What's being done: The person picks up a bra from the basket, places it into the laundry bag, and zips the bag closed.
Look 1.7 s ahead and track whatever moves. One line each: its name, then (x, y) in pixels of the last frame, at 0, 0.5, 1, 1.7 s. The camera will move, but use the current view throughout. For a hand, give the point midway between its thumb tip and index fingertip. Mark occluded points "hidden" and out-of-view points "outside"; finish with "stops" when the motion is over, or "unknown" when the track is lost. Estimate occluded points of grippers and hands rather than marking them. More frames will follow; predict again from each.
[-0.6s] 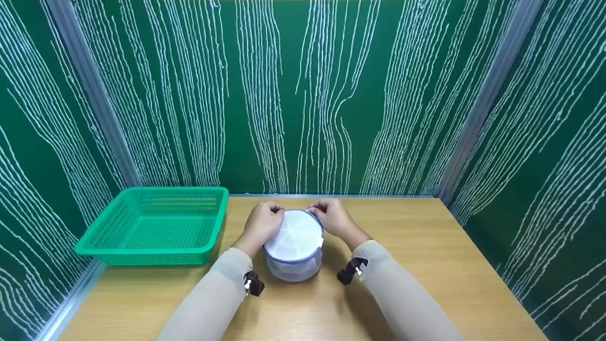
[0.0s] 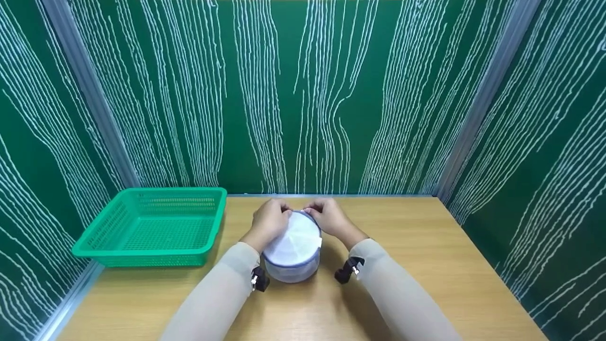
left hand: (303, 210) (289, 212) (297, 210) (288, 212)

